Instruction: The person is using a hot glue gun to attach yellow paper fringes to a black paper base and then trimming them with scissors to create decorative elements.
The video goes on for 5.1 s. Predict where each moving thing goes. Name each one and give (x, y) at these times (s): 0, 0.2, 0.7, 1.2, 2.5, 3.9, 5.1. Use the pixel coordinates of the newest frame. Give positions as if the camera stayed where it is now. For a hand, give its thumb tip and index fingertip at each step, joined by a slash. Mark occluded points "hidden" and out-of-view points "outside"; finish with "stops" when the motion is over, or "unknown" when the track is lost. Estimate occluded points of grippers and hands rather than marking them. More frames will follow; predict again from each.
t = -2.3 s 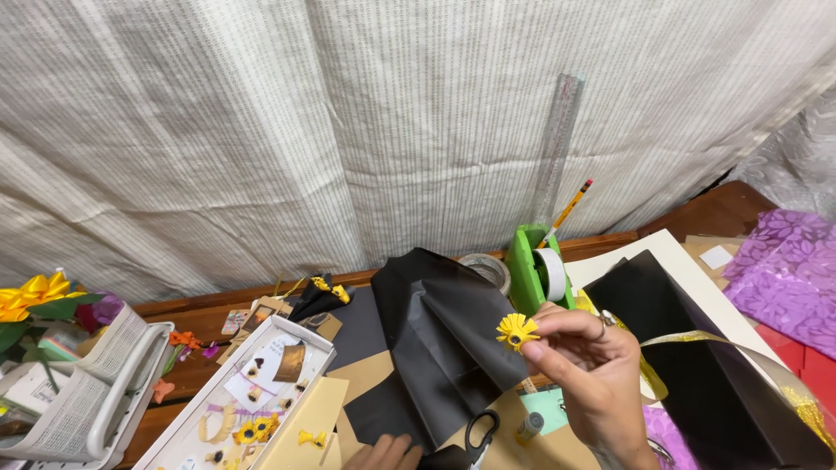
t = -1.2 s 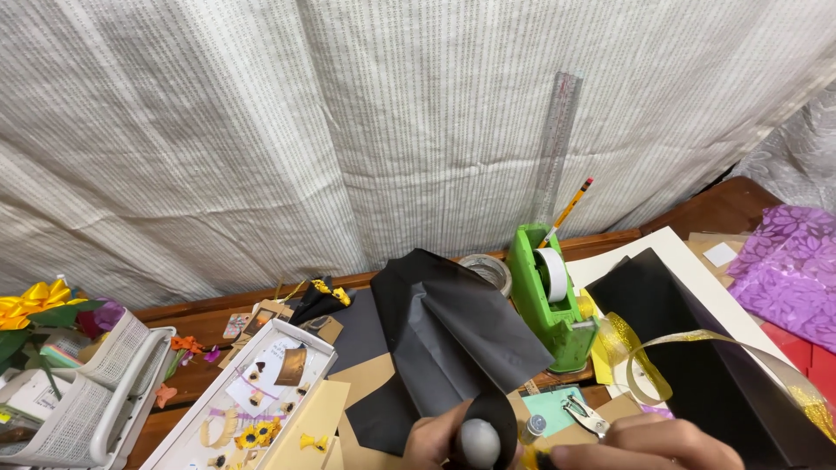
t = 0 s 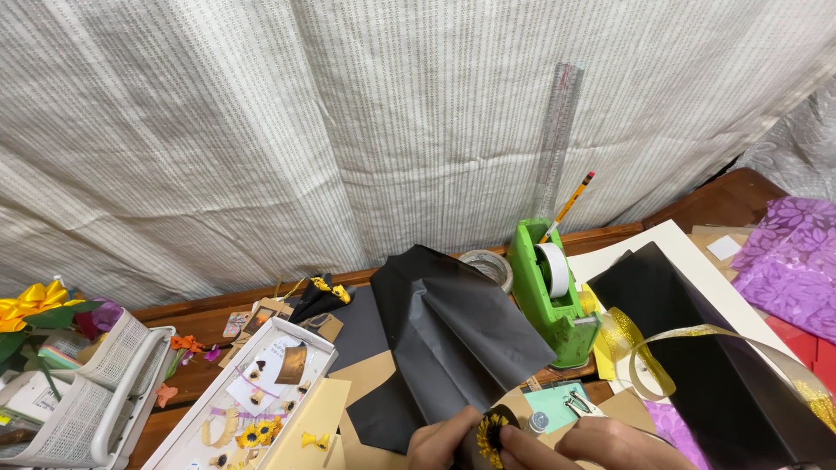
yellow paper sunflower: (492, 439) (491, 436) (488, 450) (492, 450) (483, 430) (481, 437) (441, 333)
small black paper cone: (481, 444) (479, 443) (477, 452) (480, 454) (477, 438) (473, 444) (441, 356)
left hand: (492, 440)/(474, 462) (477, 436)/(488, 448) (514, 436)/(500, 438) (511, 441)/(511, 433) (486, 435)/(495, 433) (481, 436)/(480, 406) (468, 365)/(470, 355)
right hand: outside/(509, 438) outside/(513, 430) (500, 450)/(510, 414) (488, 446)/(498, 412) (497, 426)/(497, 389) (486, 434)/(492, 398) (626, 407)/(597, 390)

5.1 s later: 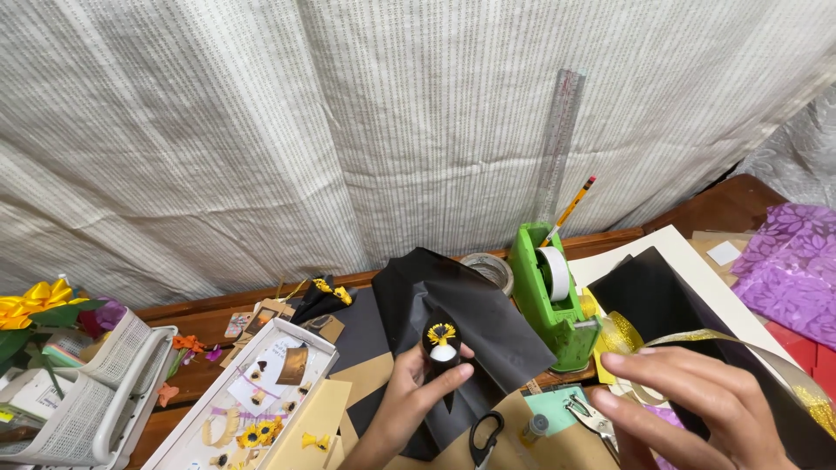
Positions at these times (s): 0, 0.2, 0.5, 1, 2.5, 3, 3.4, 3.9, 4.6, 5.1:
yellow paper sunflower: (441, 334) (447, 341) (432, 336) (458, 361) (453, 364) (445, 354) (447, 350) (447, 403) stops
small black paper cone: (441, 356) (447, 363) (432, 356) (458, 378) (445, 366) (438, 363) (440, 366) (427, 395) stops
left hand: (468, 365)/(470, 355) (472, 375)/(473, 356) (458, 373)/(441, 348) (485, 396)/(465, 368) (447, 366)/(447, 343) (445, 367)/(448, 339) (466, 379)/(437, 352) (411, 388)/(449, 356) (313, 459)/(325, 444) outside/(329, 435)
right hand: (623, 406)/(595, 388) (597, 396)/(616, 383) (626, 387)/(649, 375) (557, 396)/(514, 378) (510, 386)/(459, 371) (545, 379)/(489, 362) (568, 358)/(528, 341) (564, 367)/(529, 348) (537, 393)/(537, 367) (533, 380)/(531, 357)

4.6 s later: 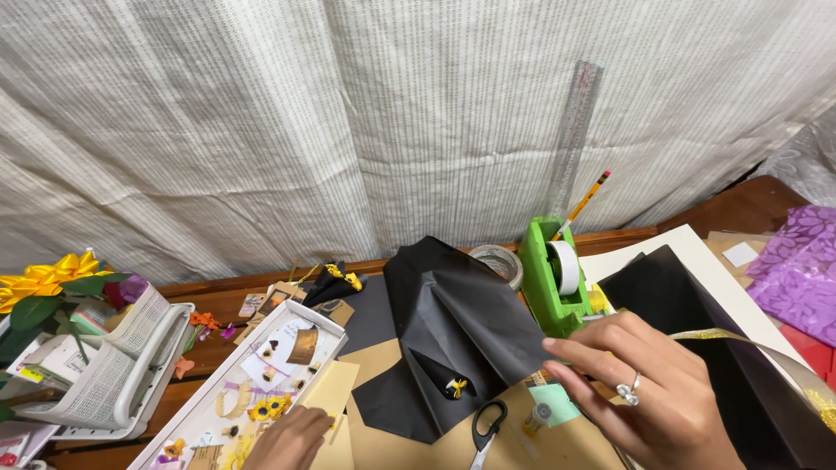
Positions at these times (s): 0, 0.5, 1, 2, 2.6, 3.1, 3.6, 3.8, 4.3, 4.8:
small yellow fringe tuft: (326, 413) (325, 415) (316, 407) (291, 385) stops
cream fringed paper strip: (268, 375) (268, 375) (268, 375) (269, 369) (377, 366) (413, 372) (412, 362) (415, 362) (421, 364) (424, 368)
left hand: (321, 437)/(334, 423) (330, 450)/(337, 417) (334, 431)/(343, 413) (278, 380)/(278, 372) (370, 378)/(382, 363) (415, 394)/(416, 361) (430, 385)/(433, 371) (435, 384)/(426, 387) (415, 375)/(430, 357) (433, 362)/(435, 364)
right hand: (546, 371)/(547, 345) (542, 359)/(541, 336) (535, 358)/(532, 340) (534, 355)/(533, 339) (443, 380)/(438, 351) (433, 372)/(423, 372) (429, 371)/(428, 378) (431, 374)/(435, 386) (438, 355)/(450, 364) (438, 354)/(451, 365)

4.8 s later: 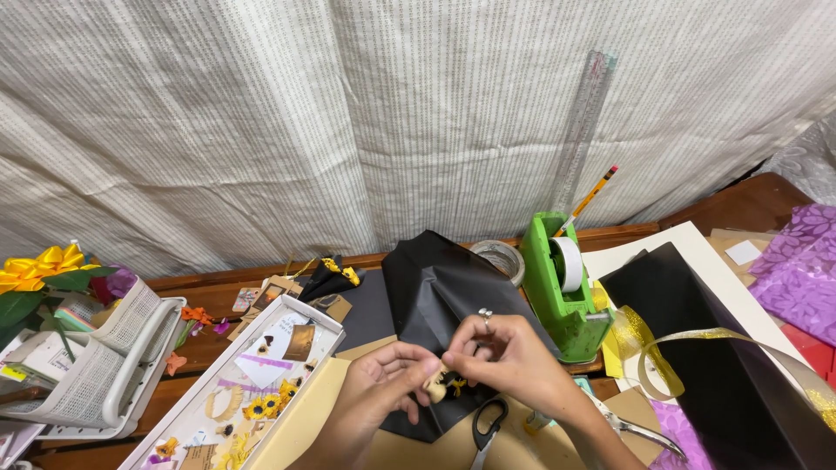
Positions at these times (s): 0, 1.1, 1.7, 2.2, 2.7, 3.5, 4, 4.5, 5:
cream fringed paper strip: (435, 384) (447, 357) (444, 357) (452, 354) (455, 352) (460, 353) (467, 346) (466, 363) (412, 398)
small black paper strip: hidden hidden hidden hidden hidden (407, 385) (411, 375) (405, 361) (403, 368)
left hand: (435, 365)/(436, 365) (425, 378)/(423, 377) (411, 369)/(419, 372) (418, 382)/(422, 379) (417, 380)/(418, 382) (400, 380)/(422, 375) (410, 378)/(413, 365) (404, 371)/(404, 343) (407, 375)/(410, 383)
right hand: (440, 357)/(454, 368) (467, 330)/(481, 339) (471, 326)/(482, 337) (490, 319)/(499, 328) (493, 315)/(504, 324) (507, 310)/(516, 320) (518, 308)/(527, 319) (532, 403)/(534, 405) (521, 364)/(517, 359)

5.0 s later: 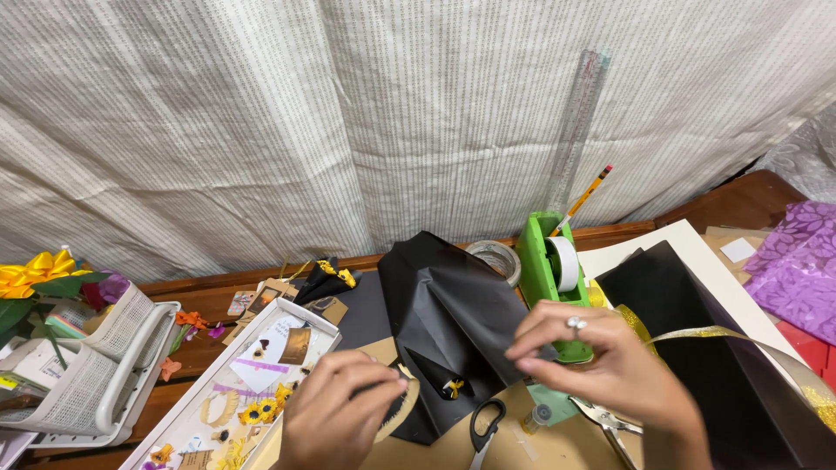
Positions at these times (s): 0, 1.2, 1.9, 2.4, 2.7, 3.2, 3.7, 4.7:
cream fringed paper strip: (406, 402) (439, 411) (255, 376) (255, 369) stops
small black paper strip: (397, 372) hidden hidden (345, 404) (408, 412) (432, 388) (423, 391) (455, 371)
left hand: (401, 379)/(404, 387) (439, 444)/(437, 448) (262, 442)/(265, 435) (362, 409)/(349, 387) (420, 415)/(402, 403) (430, 399)/(431, 383) (427, 399)/(424, 393) (268, 407)/(280, 395)
right hand: (516, 366)/(512, 361) (445, 400)/(452, 406) (296, 346)/(296, 347) (351, 400)/(337, 381) (414, 416)/(413, 408) (443, 387)/(437, 386) (429, 390)/(423, 384) (461, 374)/(458, 363)

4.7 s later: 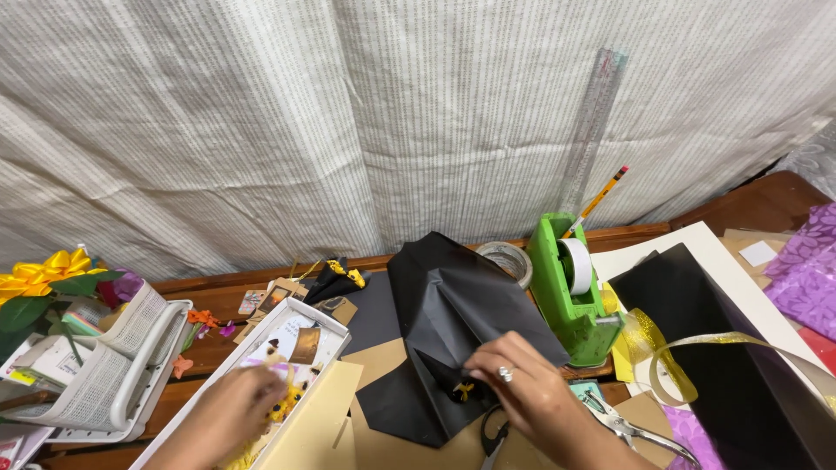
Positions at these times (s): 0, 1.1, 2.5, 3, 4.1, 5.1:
small black paper strip: (465, 372) hidden (510, 418) (507, 409) (515, 413) (516, 415)
loose yellow paper fringe: (235, 454) (235, 454) (234, 396) (226, 383) (220, 412) (220, 412)
small orange paper flower: (169, 450) (169, 450) (169, 450) (169, 450) hidden (221, 362)
left hand: (277, 404)/(289, 392) (261, 381)/(283, 377) (241, 395)/(245, 392) (215, 387)/(228, 381) (177, 441)/(175, 453) (215, 367)/(225, 349)
right hand: (472, 375)/(469, 364) (517, 440)/(507, 438) (520, 427)/(515, 422) (518, 417)/(504, 408) (527, 423)/(515, 410) (528, 423)/(513, 410)

